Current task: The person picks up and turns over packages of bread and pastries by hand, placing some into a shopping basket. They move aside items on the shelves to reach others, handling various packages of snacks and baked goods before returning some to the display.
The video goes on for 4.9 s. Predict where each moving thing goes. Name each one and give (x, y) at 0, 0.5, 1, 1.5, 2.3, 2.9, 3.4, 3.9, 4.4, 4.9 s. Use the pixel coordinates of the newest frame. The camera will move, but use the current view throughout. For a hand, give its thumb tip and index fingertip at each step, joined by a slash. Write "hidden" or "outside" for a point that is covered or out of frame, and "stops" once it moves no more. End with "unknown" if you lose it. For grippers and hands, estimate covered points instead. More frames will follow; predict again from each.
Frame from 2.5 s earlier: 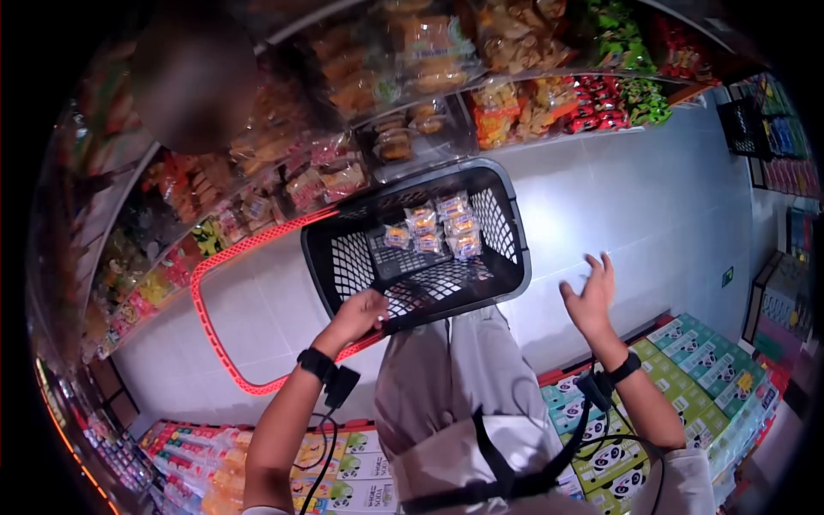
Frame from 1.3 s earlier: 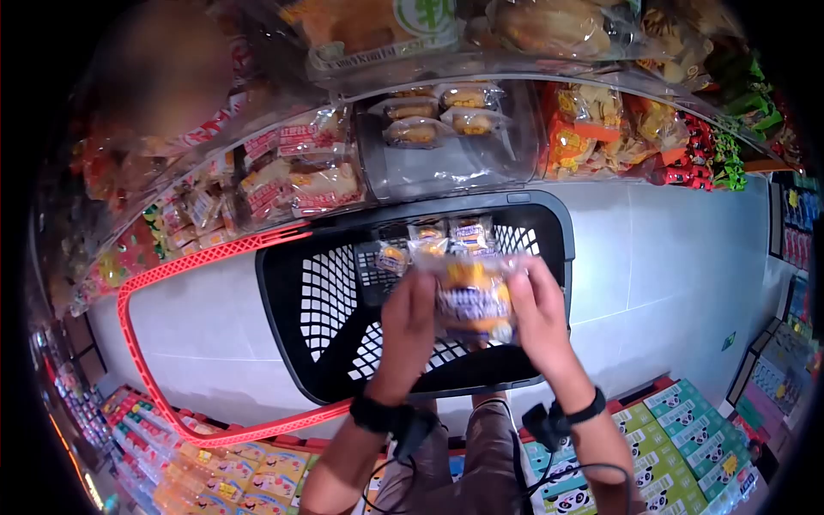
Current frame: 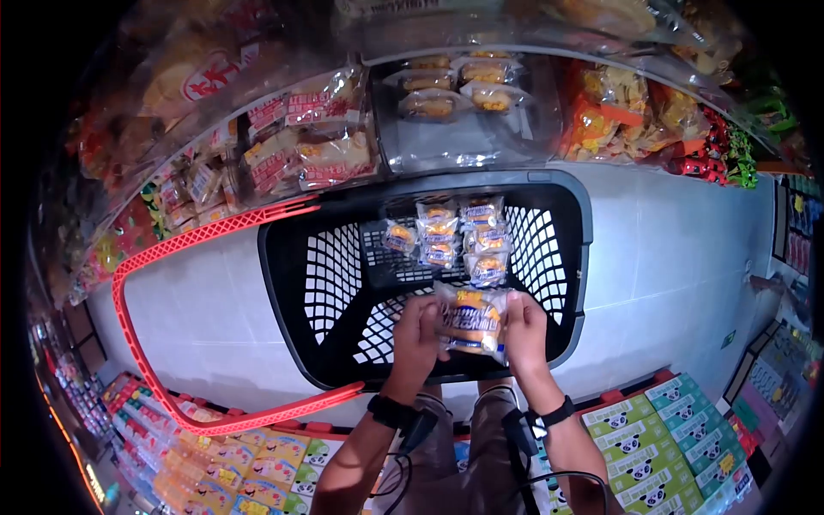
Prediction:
clear-wrapped Denmark bun with blue label: (470, 322) (433, 214) stops
clear-wrapped Denmark bun with blue label: (431, 107) (431, 107) (420, 94) (482, 170) (490, 306) (474, 271) (459, 273) (465, 281) (469, 273) (480, 255)
left hand: (434, 309)/(441, 305) (417, 243)/(409, 235) (427, 108)/(427, 92) (463, 173)/(462, 146) (464, 322)/(481, 281) (433, 272)/(448, 257) (426, 273)/(436, 269) (425, 272)/(424, 271) (436, 275)/(441, 273) (441, 259)/(446, 257)
right hand: (513, 293)/(498, 306) (474, 232)/(480, 227) (456, 137)/(452, 97) (528, 149)/(524, 146) (510, 320)/(504, 281) (479, 290)/(482, 267) (480, 280)/(473, 285) (487, 310)/(475, 297) (499, 282)/(494, 276) (508, 279)/(507, 265)

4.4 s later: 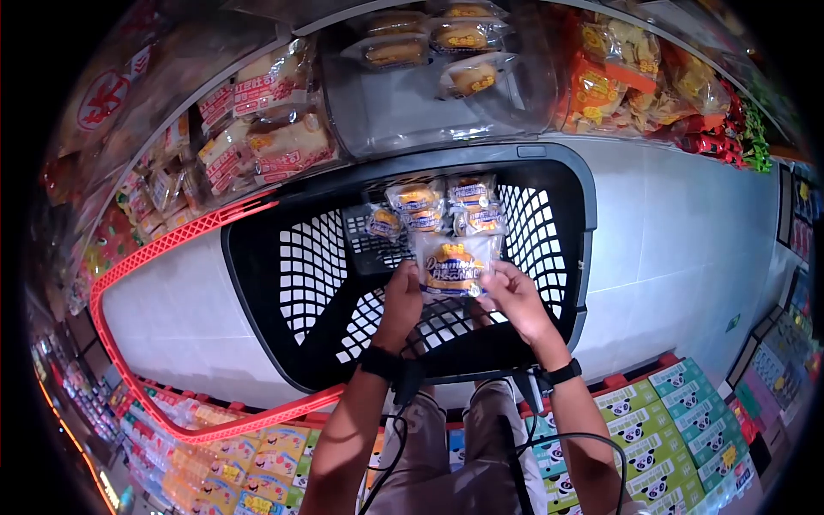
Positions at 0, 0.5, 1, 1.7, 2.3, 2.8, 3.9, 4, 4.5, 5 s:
clear-wrapped Denmark bun with blue label: (453, 265) (465, 243) (473, 196) stops
clear-wrapped Denmark bun with blue label: (472, 77) (472, 77) (472, 77) (464, 140) hidden hidden hidden hidden hidden hidden
left hand: (417, 268)/(423, 265) (421, 249)/(429, 246) (448, 172)/(443, 152) (414, 124)/(418, 130) unknown
right hand: (487, 276)/(483, 267) (499, 271)/(498, 254) (509, 149)/(508, 133) (475, 160)/(509, 99) unknown

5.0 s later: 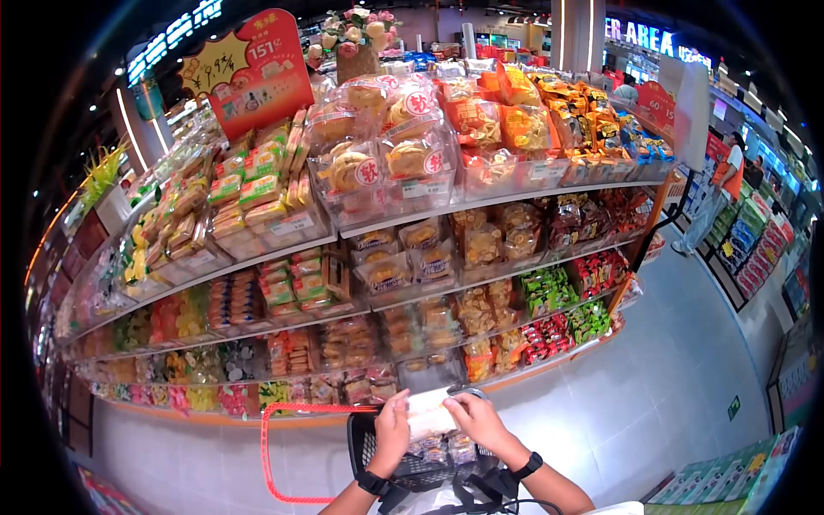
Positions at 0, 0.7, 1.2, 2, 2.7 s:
clear-wrapped Denmark bun with blue label: (429, 413) (446, 413) (455, 431) (454, 447) (453, 431)
left hand: (401, 401)/(407, 395) (417, 407)/(427, 414) (436, 431)/(440, 435) (446, 448)/(442, 448) (449, 440)/(448, 439)
right hand: (448, 403)/(453, 405) (464, 401)/(470, 401) (470, 420)/(475, 420) (461, 446)/(465, 441) (476, 443)/(475, 433)

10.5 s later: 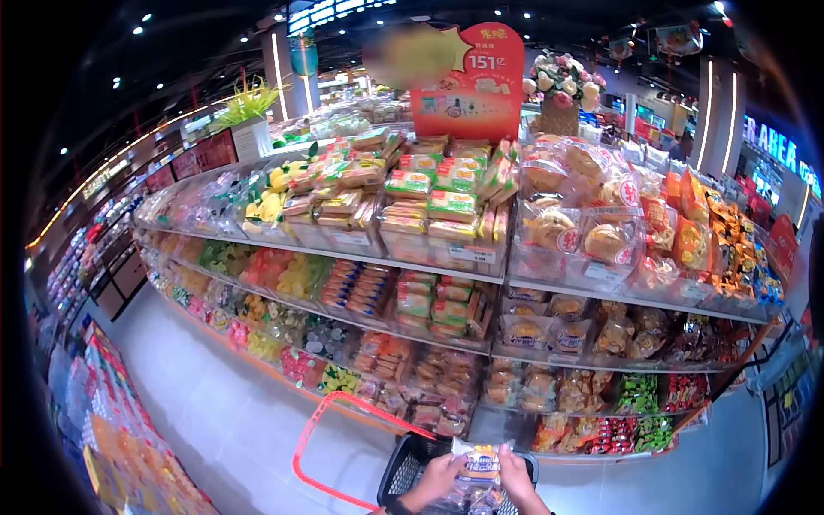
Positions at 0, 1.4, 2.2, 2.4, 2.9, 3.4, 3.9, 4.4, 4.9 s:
clear-wrapped Denmark bun with blue label: (479, 461) (509, 476) (527, 479) (535, 477) (530, 469) (528, 468) (518, 464) (526, 472) (538, 477)
left hand: (464, 460)/(469, 464) (510, 471)/(519, 468) (540, 489)/(540, 475) (551, 492)/(542, 468) (532, 482)/(533, 475) (522, 486)/(537, 465) (518, 481)/(522, 463) (541, 477)/(535, 451) (550, 468)/(554, 472)
right hand: (504, 447)/(488, 458) (532, 490)/(528, 470) (558, 497)/(559, 476) (573, 504)/(588, 464) (572, 480)/(566, 470) (561, 484)/(564, 465) (562, 466)/(555, 455) (574, 469)/(564, 459) (603, 463)/(586, 457)

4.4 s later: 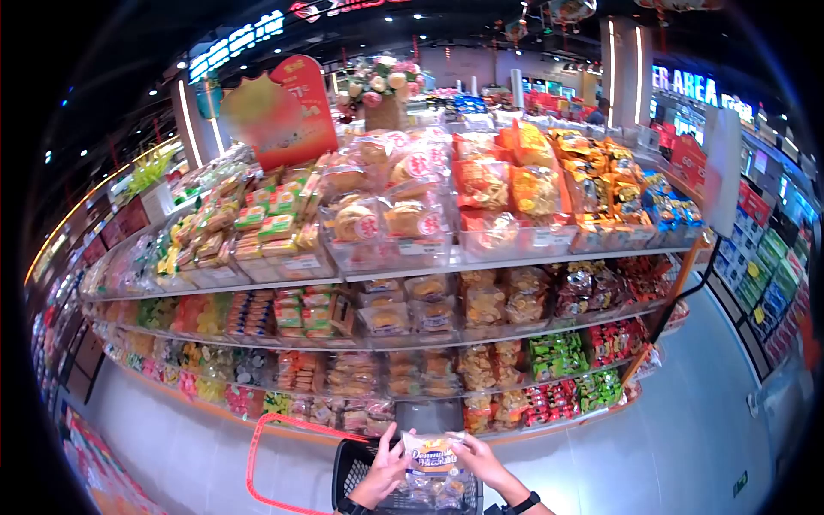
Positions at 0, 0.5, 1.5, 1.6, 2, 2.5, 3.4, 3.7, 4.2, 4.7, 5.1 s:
clear-wrapped Denmark bun with blue label: (433, 456) (447, 459) (452, 489) (455, 483) (455, 483) (455, 483) (455, 483) (455, 483) (455, 483) (455, 483) hidden
clear-wrapped Denmark bun with blue label: hidden hidden hidden (432, 402) (427, 401) (431, 413) (422, 471) (423, 464) (417, 480) (414, 480) (415, 458)
left hand: (410, 456)/(405, 431) (424, 447)/(433, 451) (429, 475)/(422, 467) (435, 453)/(434, 447) (420, 408)/(423, 396) (426, 416)/(427, 407) (409, 475)/(414, 475) (410, 466)/(418, 463) (408, 474)/(407, 478) (401, 484)/(394, 480) (405, 451)/(405, 445)
right hand: (454, 446)/(446, 437) (482, 437)/(467, 432) (457, 486)/(467, 481) (454, 474)/(457, 471) (435, 423)/(437, 423) (429, 417)/(440, 408) (425, 477)/(433, 466) (431, 478)/(430, 466) (426, 481)/(430, 483) (422, 487)/(436, 488) (427, 438)/(431, 436)

